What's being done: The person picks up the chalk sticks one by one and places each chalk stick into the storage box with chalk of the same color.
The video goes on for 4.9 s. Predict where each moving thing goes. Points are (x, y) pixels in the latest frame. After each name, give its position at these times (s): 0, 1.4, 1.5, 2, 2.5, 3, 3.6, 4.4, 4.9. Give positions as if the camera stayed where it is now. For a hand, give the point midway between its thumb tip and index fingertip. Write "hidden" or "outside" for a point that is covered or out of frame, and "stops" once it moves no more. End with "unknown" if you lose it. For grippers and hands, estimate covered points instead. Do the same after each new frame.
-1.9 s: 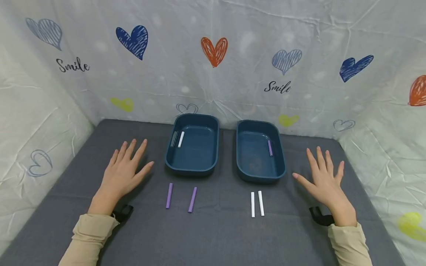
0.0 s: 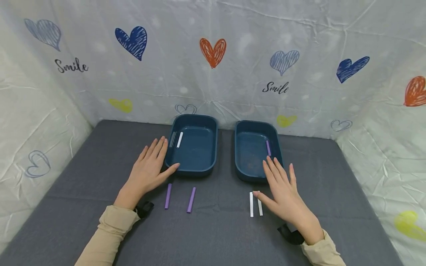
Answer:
white chalk stick: (252, 205) (252, 205) (251, 204) (250, 204) (241, 200) (231, 194) (223, 186) (209, 169) (206, 161)
right hand: (244, 175) (235, 201) (234, 201) (233, 202) (224, 197) (214, 191) (208, 184) (194, 167) (190, 159)

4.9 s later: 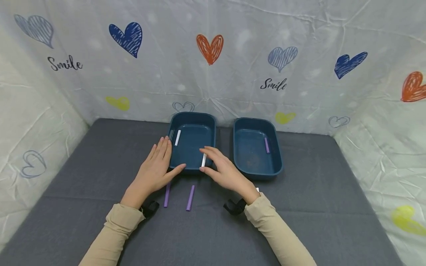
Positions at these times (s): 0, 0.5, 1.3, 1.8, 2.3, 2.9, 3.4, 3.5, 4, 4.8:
white chalk stick: (204, 160) (203, 152) (201, 139) (198, 131) (193, 129) (191, 132) (191, 136) stops
right hand: (188, 158) (187, 150) (187, 137) (184, 130) (179, 127) (178, 131) (176, 135) stops

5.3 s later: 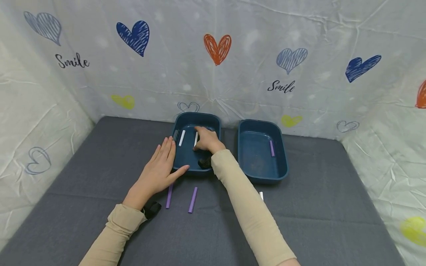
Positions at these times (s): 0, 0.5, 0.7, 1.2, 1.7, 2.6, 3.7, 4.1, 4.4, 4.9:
right hand: (182, 137) (182, 136) (181, 136) (181, 132) (185, 131) (224, 150) (252, 191) (252, 191) (249, 194) (246, 199)

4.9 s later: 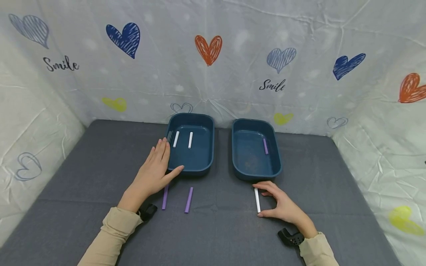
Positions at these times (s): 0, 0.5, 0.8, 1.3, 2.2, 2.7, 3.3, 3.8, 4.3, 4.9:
white chalk stick: (258, 200) (257, 199) (257, 199) (249, 197) (227, 187) (218, 164) (213, 159) (212, 153) (213, 147) (211, 143)
right hand: (242, 197) (243, 195) (241, 195) (234, 193) (213, 184) (205, 163) (200, 157) (199, 152) (198, 145) (196, 142)

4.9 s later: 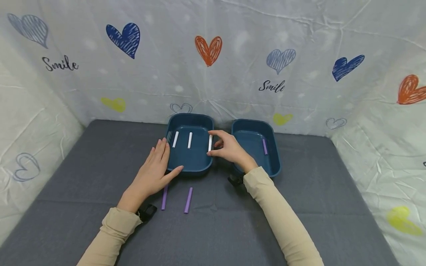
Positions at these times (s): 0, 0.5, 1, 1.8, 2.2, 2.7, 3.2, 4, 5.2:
right hand: (196, 142) (194, 137) (192, 136) (185, 134) (188, 136) (187, 141) (188, 140) (186, 140) (181, 143)

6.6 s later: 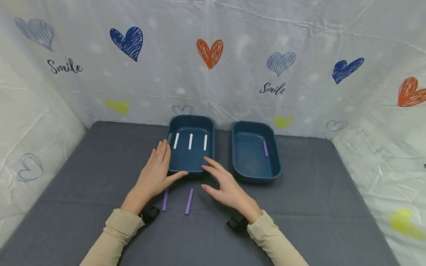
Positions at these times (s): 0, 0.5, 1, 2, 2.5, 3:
right hand: (191, 173) (195, 179) (216, 172) (252, 161) (252, 164) unknown

